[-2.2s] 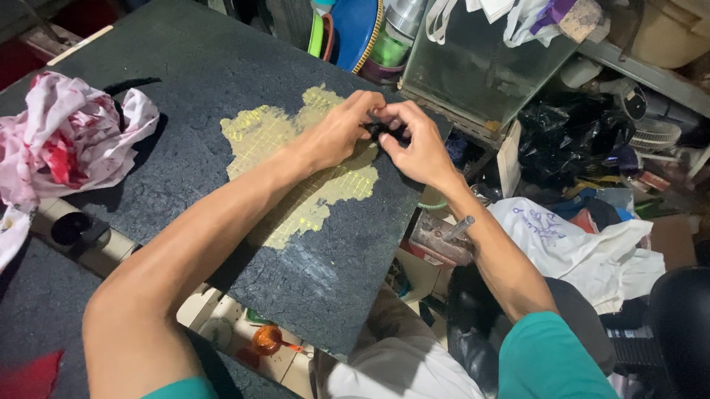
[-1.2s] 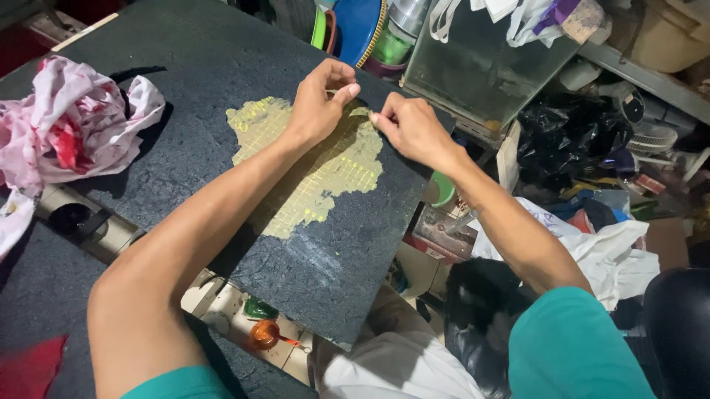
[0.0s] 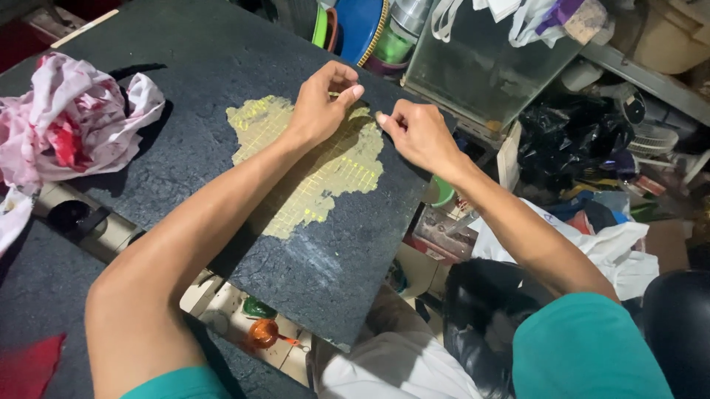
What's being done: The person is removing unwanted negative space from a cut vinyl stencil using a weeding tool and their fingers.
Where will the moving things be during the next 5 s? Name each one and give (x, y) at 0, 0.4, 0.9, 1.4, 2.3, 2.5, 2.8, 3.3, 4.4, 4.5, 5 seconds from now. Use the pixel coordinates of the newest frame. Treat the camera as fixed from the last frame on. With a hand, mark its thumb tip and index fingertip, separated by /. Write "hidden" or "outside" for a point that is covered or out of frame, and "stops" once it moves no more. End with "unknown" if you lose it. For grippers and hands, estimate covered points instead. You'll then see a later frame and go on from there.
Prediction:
small black rounded lump (weeding tool): (348, 85) hidden hidden hidden (314, 54) (309, 75) (301, 108) (285, 172) stops
left hand: (359, 88)/(356, 81) (361, 89)/(357, 83) (362, 86)/(357, 83) (387, 124)/(390, 91) (314, 57)/(317, 42) (310, 28)/(314, 19) (349, 23)/(341, 44) (284, 174)/(300, 158) stops
right hand: (380, 118)/(399, 133) (376, 127)/(390, 128) (377, 105)/(396, 136) (389, 98)/(388, 101) (393, 114)/(392, 119) (382, 111)/(375, 121) (388, 186)/(371, 184) (345, 224)/(318, 213) (311, 215)/(316, 221) (311, 214)/(315, 219) (320, 215)/(324, 226)

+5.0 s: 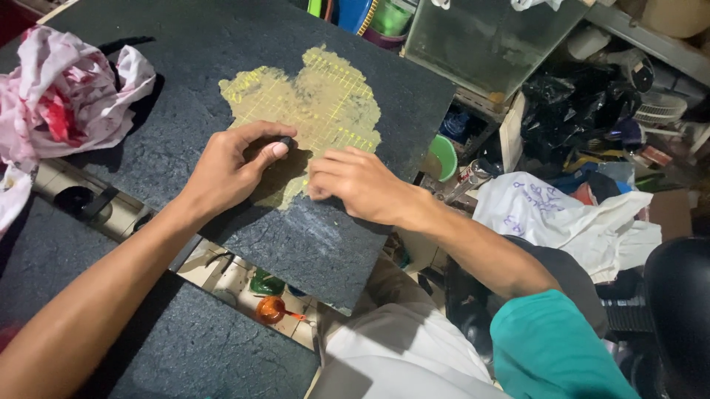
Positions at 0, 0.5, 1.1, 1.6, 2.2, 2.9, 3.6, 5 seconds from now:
small black rounded lump (weeding tool): (285, 142) (302, 158) (317, 167) (318, 166) (316, 163) (272, 126) (283, 135) (297, 144)
left hand: (285, 142)/(296, 128) (304, 168)/(323, 148) (334, 182)/(332, 150) (328, 173)/(329, 146) (323, 170)/(328, 145) (253, 119)/(282, 119) (270, 125)/(294, 128) (293, 138)/(310, 138)
right hand: (319, 183)/(323, 194) (322, 189)/(334, 182) (325, 193)/(321, 165) (321, 199)/(328, 165) (312, 206)/(327, 157) (339, 180)/(328, 180) (333, 167)/(337, 183) (350, 171)/(333, 185)

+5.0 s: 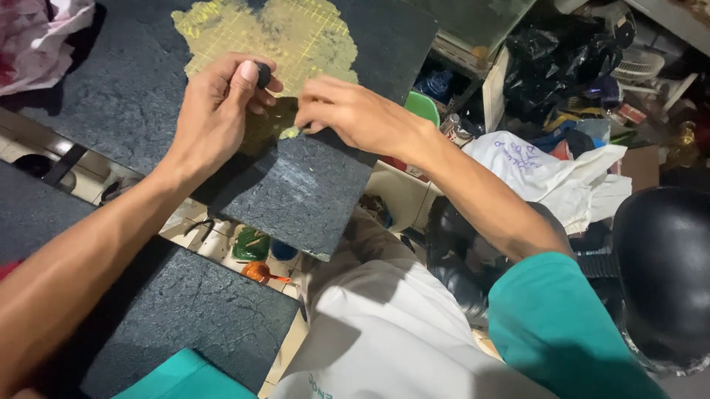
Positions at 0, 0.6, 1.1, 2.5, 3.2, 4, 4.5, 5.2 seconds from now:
left hand: (254, 65)/(275, 70) (250, 60)/(274, 64) (251, 60)/(274, 64) (253, 63)/(276, 67) (251, 63)/(276, 67) (254, 63)/(279, 67) (251, 62)/(279, 69) (256, 79)/(278, 70)
right hand: (323, 109)/(304, 124) (294, 121)/(308, 123) (306, 109)/(305, 120) (314, 102)/(309, 120) (297, 122)/(306, 123) (296, 124)/(299, 131) (301, 121)/(307, 125) (301, 124)/(313, 129)

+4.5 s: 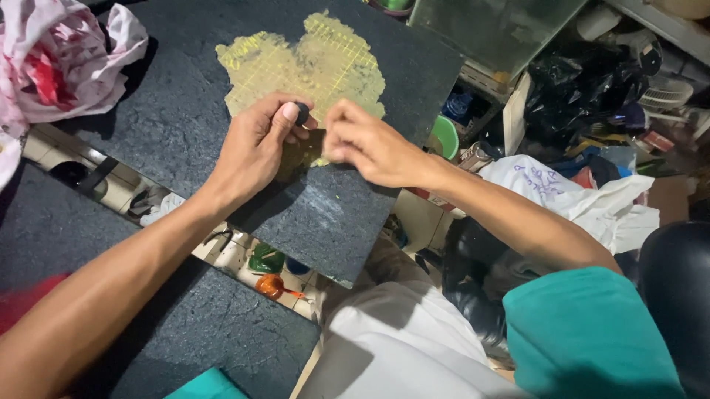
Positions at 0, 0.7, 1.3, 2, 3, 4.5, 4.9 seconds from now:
left hand: (288, 103)/(313, 107) (292, 117)/(311, 108) (315, 166)/(315, 159) (330, 170)/(334, 165) (332, 166)/(325, 169) (320, 172)/(317, 166) (327, 169)/(320, 173)
right hand: (330, 154)/(335, 158) (330, 156)/(341, 162) (331, 150)/(329, 166) (353, 136)/(354, 142) (354, 158)/(347, 144) (330, 158)/(339, 165) (359, 146)/(363, 161)

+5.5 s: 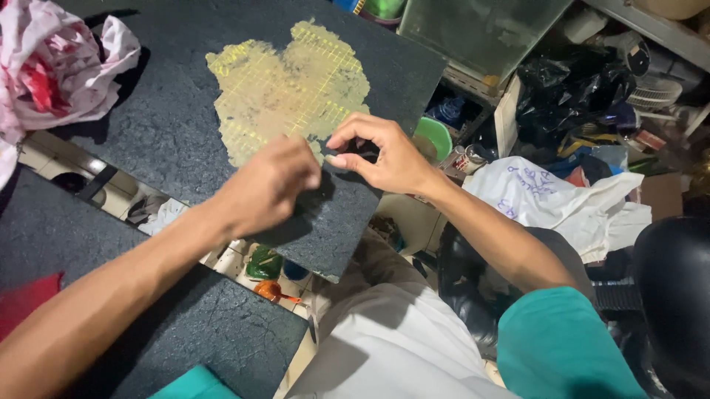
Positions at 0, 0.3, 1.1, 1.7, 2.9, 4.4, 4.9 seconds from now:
small black rounded lump (weeding tool): hidden (332, 153) (347, 126) (358, 107) (276, 34) (283, 109) (282, 116)
left hand: (315, 182)/(312, 186) (311, 153)/(320, 159) (326, 185)/(359, 135) (370, 134)/(368, 86) (267, 11)/(290, 20) (271, 123)/(295, 101) (284, 123)/(295, 99)
right hand: (329, 160)/(330, 146) (343, 164)/(334, 146) (364, 119)/(359, 134) (401, 113)/(374, 110) (356, 136)/(346, 126) (319, 170)/(329, 157) (319, 164)/(320, 161)

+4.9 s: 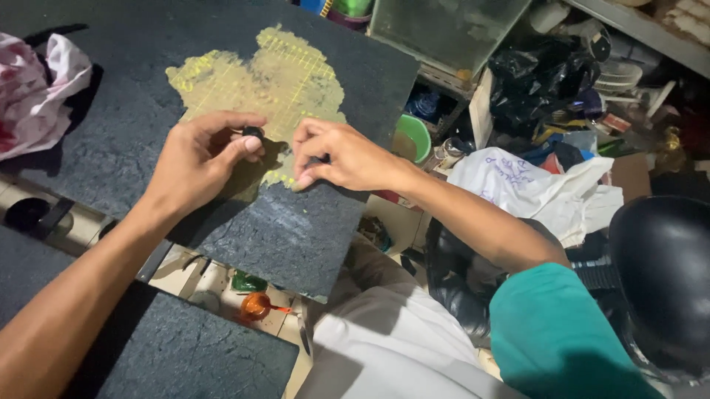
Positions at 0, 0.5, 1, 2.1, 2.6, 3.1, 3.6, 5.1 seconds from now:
left hand: (256, 141)/(265, 115) (258, 144)/(267, 120) (263, 149)/(268, 131) stops
right hand: (298, 181)/(299, 178) (302, 159)/(312, 168) (295, 169)/(297, 181) (288, 174)/(296, 177) (298, 180)/(300, 183) (324, 164)/(310, 175) (299, 176)/(296, 181) (294, 168)/(298, 176)

